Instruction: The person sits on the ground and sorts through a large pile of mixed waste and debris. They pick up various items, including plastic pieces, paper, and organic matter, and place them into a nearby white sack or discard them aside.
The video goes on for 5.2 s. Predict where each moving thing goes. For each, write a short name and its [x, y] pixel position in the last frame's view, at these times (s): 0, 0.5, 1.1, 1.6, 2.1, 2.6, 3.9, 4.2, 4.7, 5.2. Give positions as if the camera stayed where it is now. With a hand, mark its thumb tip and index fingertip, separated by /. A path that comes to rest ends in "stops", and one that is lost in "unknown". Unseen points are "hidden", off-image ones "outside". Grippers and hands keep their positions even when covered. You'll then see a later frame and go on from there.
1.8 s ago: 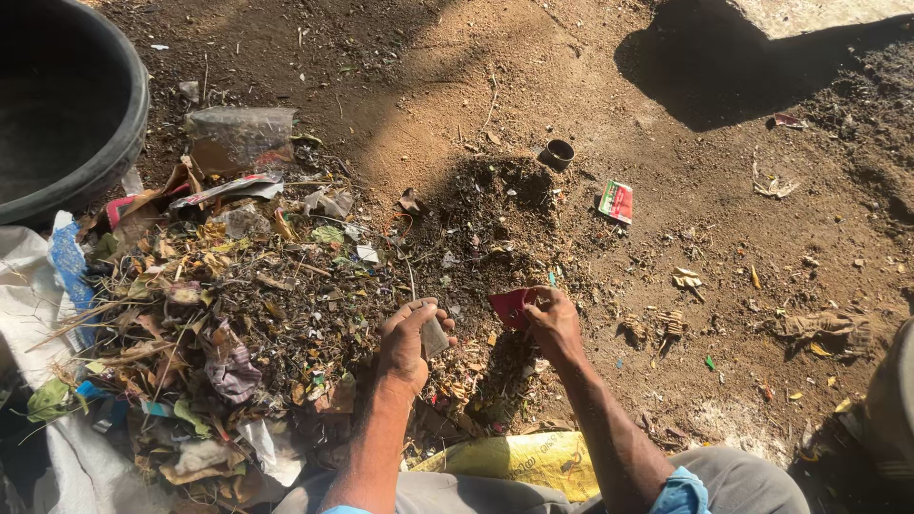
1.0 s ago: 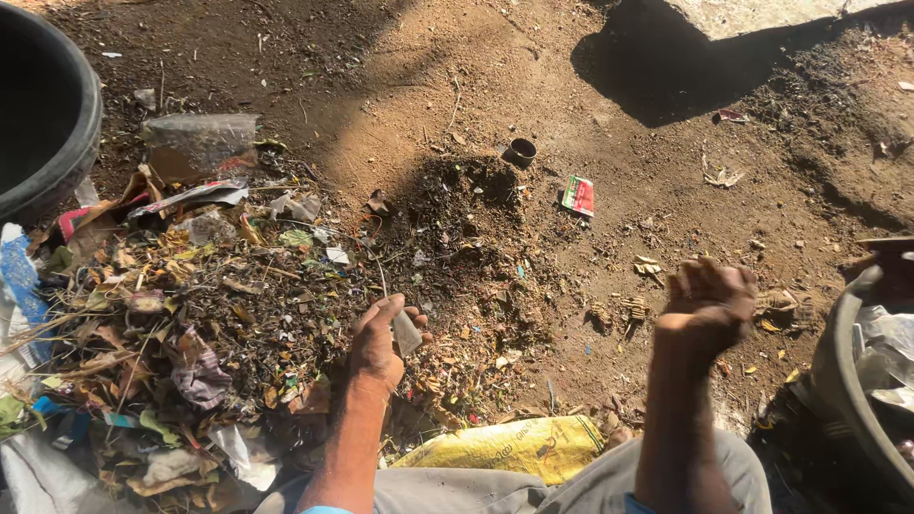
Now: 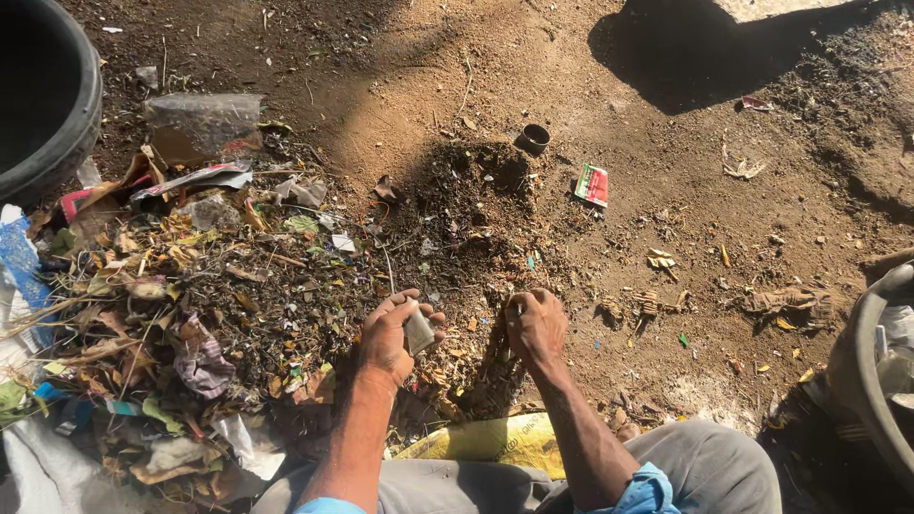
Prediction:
flat grey plastic piece: [418, 331] [417, 333] [419, 326] [418, 339] [404, 358] [405, 345] [410, 327] [414, 329] stops
small teal plastic piece: [530, 261] [530, 261] [530, 261] [530, 261] [530, 261] [530, 261] [530, 261] [530, 261] [498, 286] [476, 330]
left hand: [413, 301]/[417, 291] [410, 300]/[418, 293] [420, 312]/[419, 292] [418, 319]/[418, 306] [400, 323]/[405, 324] [394, 315]/[399, 311] [397, 297]/[403, 295] [407, 301]/[410, 299] [421, 306]/[420, 303] [413, 302]/[415, 299]
right hand: [516, 309]/[519, 302] [526, 286]/[523, 273] [541, 285]/[536, 279] [595, 329]/[585, 311] [607, 293]/[602, 279] [477, 333]/[476, 324] [682, 281]/[681, 270] [819, 316]/[797, 320] [501, 292]/[506, 294] [504, 334]/[502, 321]

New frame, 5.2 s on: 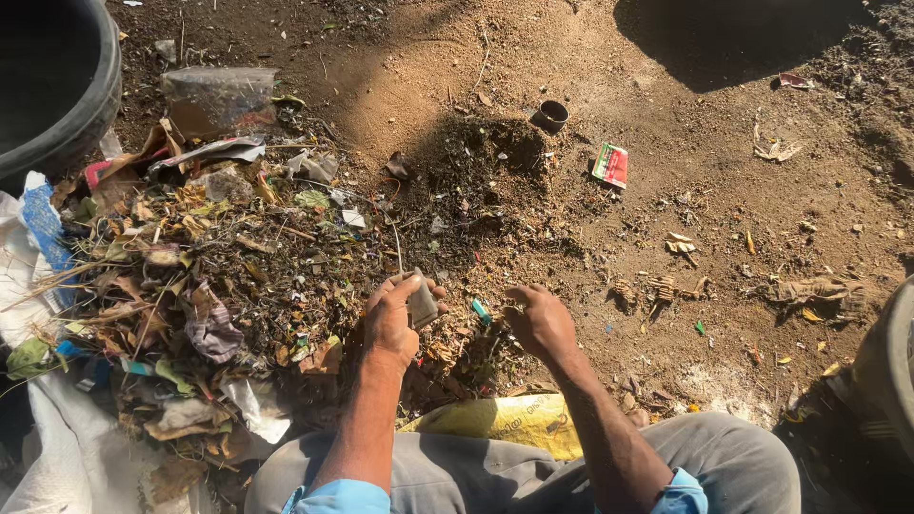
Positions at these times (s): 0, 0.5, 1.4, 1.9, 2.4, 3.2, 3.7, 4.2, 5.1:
flat grey plastic piece: [421, 303] [437, 310] [386, 286] [347, 281] [353, 286] [368, 291] [372, 284] stops
small teal plastic piece: [480, 308] [432, 310] [374, 302] [341, 300] [344, 299] [358, 310] [362, 305] [362, 305] [367, 316]
left hand: [414, 277]/[418, 275] [417, 279]/[435, 282] [373, 267]/[381, 260] [333, 266]/[340, 258] [339, 270]/[345, 260] [356, 269]/[360, 260] [360, 265]/[367, 258] [360, 267]/[367, 259] [366, 269]/[375, 263]
right hand: [508, 312]/[506, 300] [506, 268]/[508, 260] [471, 295]/[450, 273] [460, 328]/[440, 312] [508, 341]/[535, 314] [489, 241]/[508, 219] [451, 224]/[464, 210] [538, 227]/[540, 210] [529, 163]/[520, 128]

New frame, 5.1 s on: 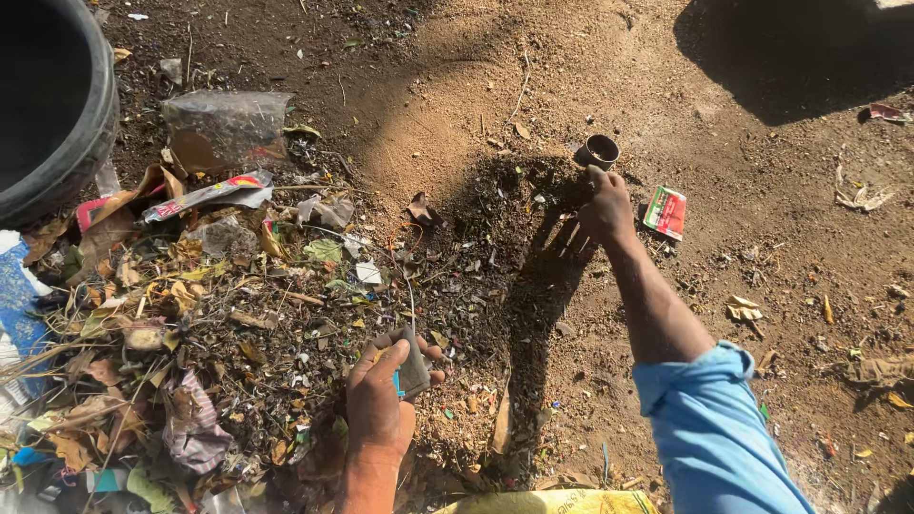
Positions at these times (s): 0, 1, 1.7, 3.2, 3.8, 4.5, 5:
flat grey plastic piece: [411, 364] [417, 367] [419, 379] [426, 385] stops
small teal plastic piece: [397, 381] hidden hidden hidden [411, 403] [414, 404] [415, 411]
left hand: [402, 345]/[411, 336] [407, 344]/[415, 333] [409, 355]/[419, 342] [419, 359]/[433, 351] [417, 362]/[426, 352] [421, 363]/[436, 355] [423, 365]/[435, 359]
right hand: [594, 204]/[586, 162] [559, 329]/[541, 319] [510, 387]/[505, 381] [498, 192]/[499, 191] [460, 344]/[449, 320] [497, 221]/[505, 206] [455, 210]/[456, 186]

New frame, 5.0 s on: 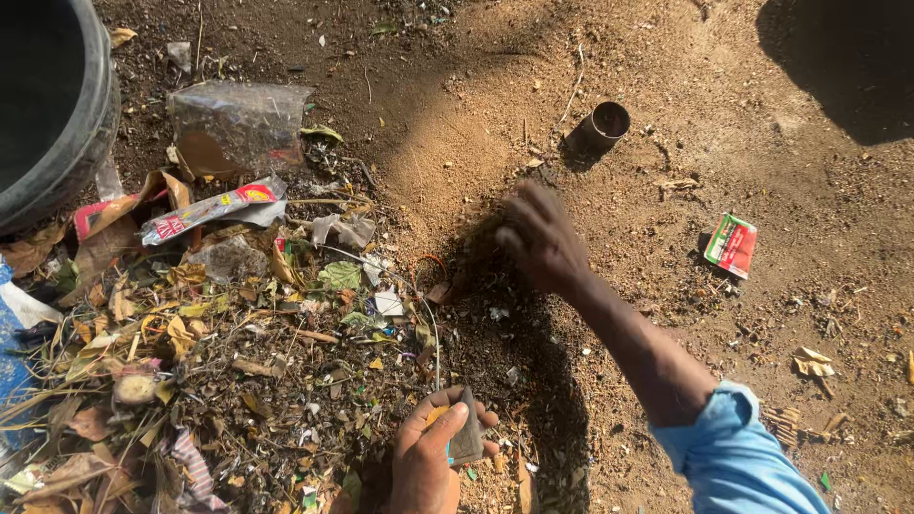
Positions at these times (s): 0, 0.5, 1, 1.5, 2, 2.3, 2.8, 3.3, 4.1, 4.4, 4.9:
flat grey plastic piece: [466, 430] [468, 425] [477, 419] [497, 425] [502, 435] [486, 420] [479, 419] [450, 442] hidden hidden hidden
small teal plastic piece: [450, 454] [459, 447] [468, 441] [478, 434] [480, 435] [468, 427] [448, 436] [429, 446] hidden hidden hidden
small dark cylindrical cup: [604, 126] [604, 126] [604, 126] [604, 126] [604, 126] [604, 126] [635, 105] [552, 325] outside outside outside
left hand: [461, 404]/[473, 395] [462, 400]/[475, 394] [472, 398]/[483, 385] [475, 386]/[500, 392] [478, 393]/[500, 391] [472, 392]/[488, 385] [475, 392]/[487, 386] [428, 404]/[452, 400] [459, 476]/[459, 442] outside outside
right hand: [503, 228]/[505, 201] [493, 295]/[477, 273] [586, 325]/[573, 313] [594, 395]/[576, 353] [563, 395]/[546, 378] [577, 284]/[583, 260] [614, 141]/[614, 117] [561, 312]/[566, 293] outside outside outside

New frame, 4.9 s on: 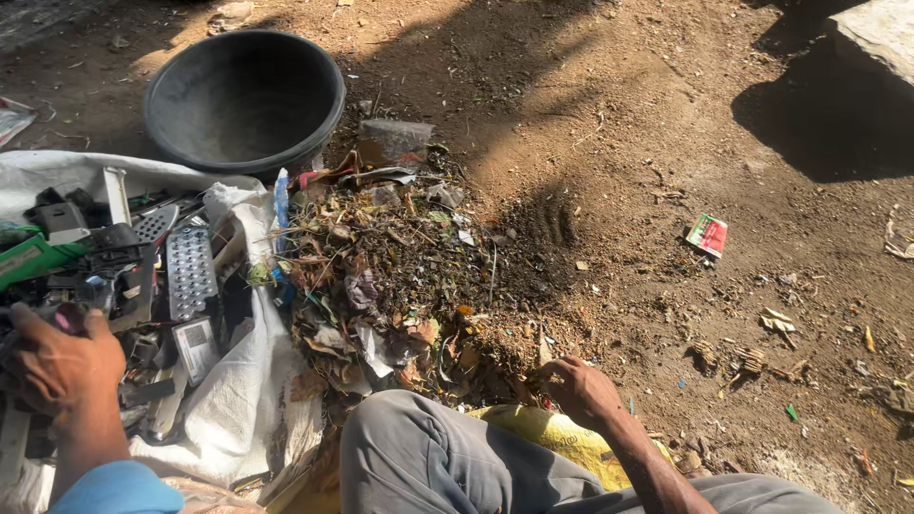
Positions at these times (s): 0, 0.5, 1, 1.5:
small dark cylindrical cup: [60, 321] [32, 309] hidden hidden
left hand: [95, 320]/[15, 319] [15, 331]/outside [401, 311]/[389, 283] [547, 379]/[550, 366]
right hand: [546, 382]/[544, 372] [549, 379]/[543, 367] [572, 341]/[587, 329] [572, 319]/[600, 299]

